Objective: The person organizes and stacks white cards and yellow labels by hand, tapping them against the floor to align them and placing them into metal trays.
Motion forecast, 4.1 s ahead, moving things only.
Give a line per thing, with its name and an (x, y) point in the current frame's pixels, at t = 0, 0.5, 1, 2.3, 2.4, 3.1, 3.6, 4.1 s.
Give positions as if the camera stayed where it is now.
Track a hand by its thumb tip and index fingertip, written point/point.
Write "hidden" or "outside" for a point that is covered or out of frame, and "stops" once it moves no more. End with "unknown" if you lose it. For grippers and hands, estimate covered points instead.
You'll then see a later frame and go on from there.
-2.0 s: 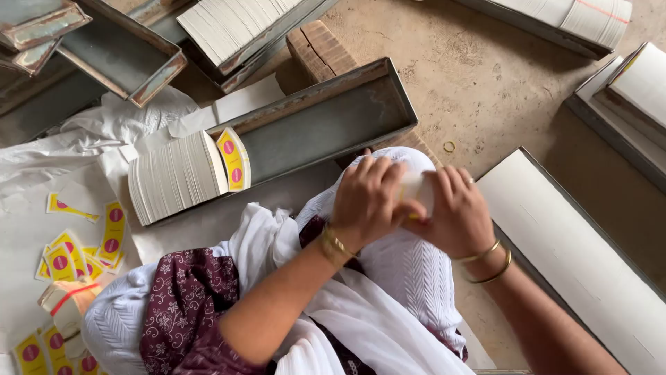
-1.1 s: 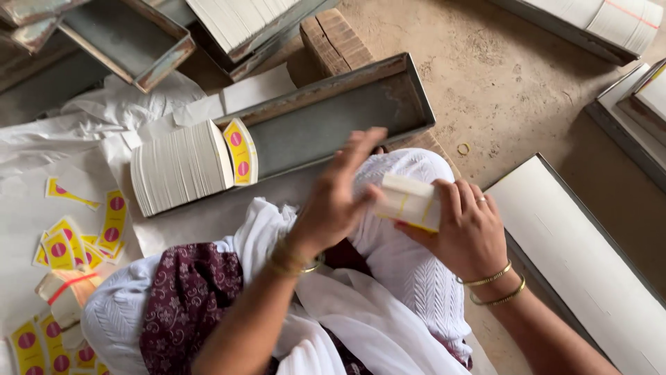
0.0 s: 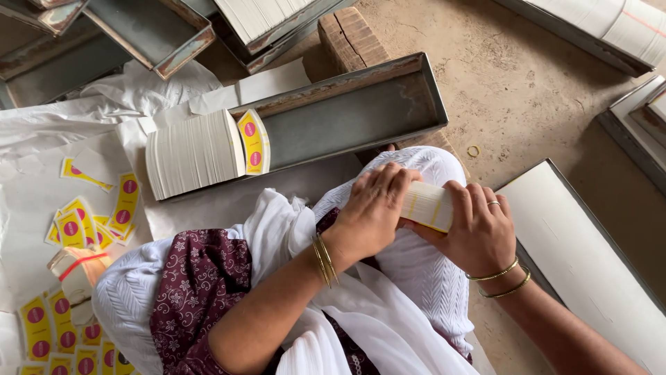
stack of yellow-printed cards: (429, 206) (424, 205) (425, 202) (447, 213) (448, 202) (444, 215) (436, 210) (432, 206)
left hand: (399, 213)/(418, 173) (387, 223)/(394, 164) (393, 222)/(392, 160) (473, 240)/(448, 183) (477, 224)/(455, 159) (439, 263)/(466, 175) (405, 231)/(435, 176) (402, 226)/(421, 164)
right hand: (410, 224)/(450, 186) (415, 227)/(450, 179) (423, 231)/(445, 179) (437, 224)/(457, 198) (437, 217)/(460, 189) (419, 233)/(456, 193) (417, 231)/(458, 196) (438, 234)/(450, 191)

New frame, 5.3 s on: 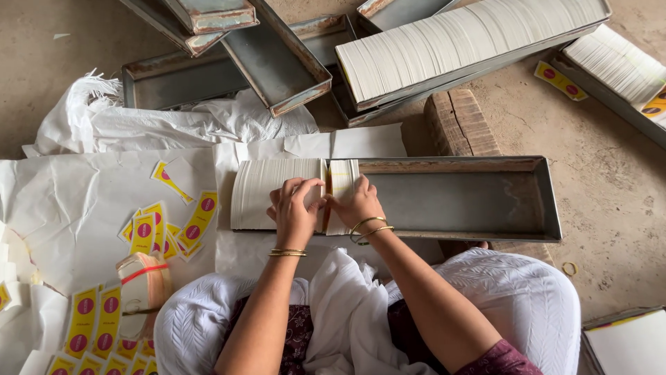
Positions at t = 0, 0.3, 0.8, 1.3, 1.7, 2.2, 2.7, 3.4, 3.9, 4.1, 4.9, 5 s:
left hand: (321, 204)/(320, 189) (330, 225)/(323, 184) (328, 244)/(322, 194) (323, 230)/(321, 183) (324, 230)/(319, 179) (346, 197)/(335, 164) (330, 225)/(333, 180) (319, 233)/(339, 201) (338, 241)/(344, 199) (341, 234)/(345, 195) (341, 199)/(323, 161) (343, 198)/(322, 161)
right hand: (326, 200)/(362, 183) (330, 191)/(359, 162) (350, 212)/(354, 171) (353, 206)/(354, 165) (353, 211)/(350, 166) (352, 205)/(347, 168) (349, 202)/(347, 166) (347, 200)/(347, 168) (350, 200)/(350, 168) (350, 200)/(351, 168) (350, 207)/(348, 165) (348, 206)/(348, 166)

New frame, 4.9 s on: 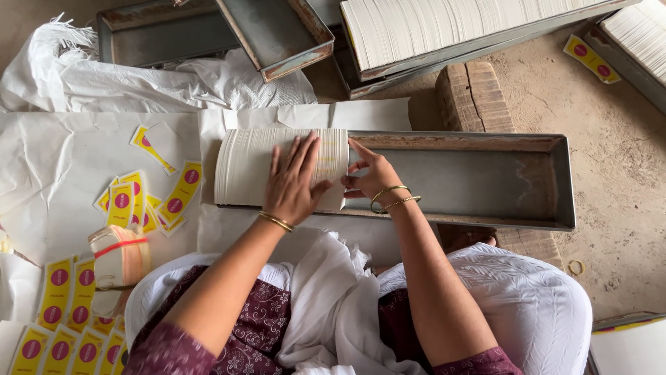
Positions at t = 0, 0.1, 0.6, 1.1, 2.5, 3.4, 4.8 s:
left hand: (333, 176)/(316, 133) (336, 175)/(315, 132) (254, 146)/(235, 112) (221, 140)/(215, 135) (227, 201)/(218, 151) (332, 167)/(320, 133) (55, 364)/(34, 355)
right hand: (344, 184)/(345, 139) (342, 184)/(345, 140) (349, 180)/(351, 141) (346, 185)/(348, 143) (339, 179)/(339, 137) (344, 177)/(348, 141) (360, 172)/(359, 147)

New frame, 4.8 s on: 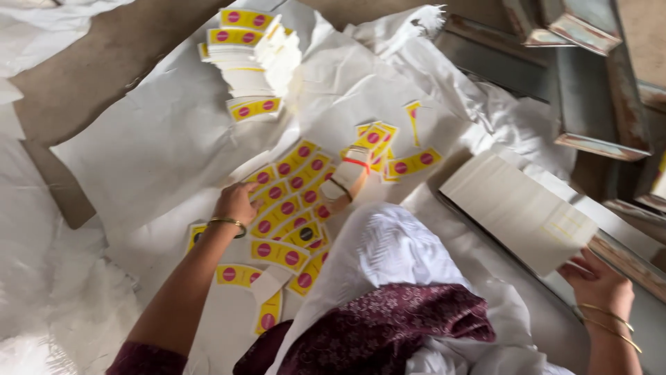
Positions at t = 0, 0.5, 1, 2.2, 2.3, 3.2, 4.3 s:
stack of yellow-printed cards: (256, 108) (256, 108) (263, 108) (262, 116) (260, 118) (287, 118) outside
left hand: (260, 200)/(255, 184) (243, 104)/(240, 88) (260, 129)/(249, 103) (258, 142)/(248, 117) (257, 146)/(243, 119) (291, 139)/(272, 129) outside
right hand: (566, 269)/(582, 250) (584, 281)/(596, 261) (588, 298)/(592, 277) (589, 298)/(592, 278) (584, 292)/(589, 275) (584, 285)/(585, 264) outside

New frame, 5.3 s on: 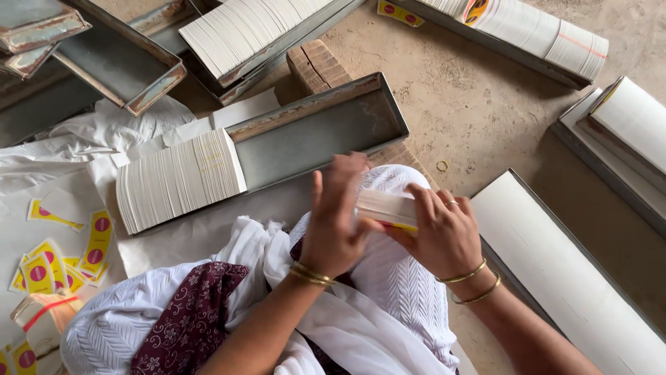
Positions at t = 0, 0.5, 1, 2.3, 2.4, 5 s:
stack of yellow-printed cards: (391, 210) (391, 212) (392, 213) (424, 221) (423, 219) hidden
left hand: (386, 229)/(367, 166) (380, 238)/(357, 168) (342, 227)/(350, 180) (397, 224)/(405, 195) (402, 223)/(418, 185) outside
right hand: (387, 231)/(411, 190) (381, 229)/(409, 194) (384, 228)/(406, 199) (517, 204)/(464, 185) (496, 209)/(445, 189) unknown

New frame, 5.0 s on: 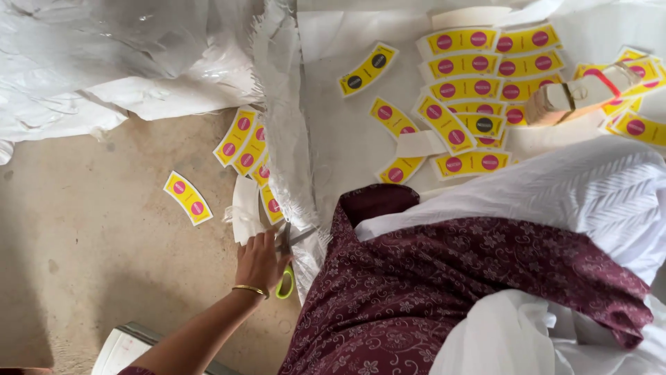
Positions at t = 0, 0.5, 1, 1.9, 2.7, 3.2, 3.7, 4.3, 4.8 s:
green-handled scissors: (285, 260) hidden hidden outside outside hidden hidden hidden hidden
left hand: (286, 256)/(276, 229) (307, 272)/(321, 251) unknown

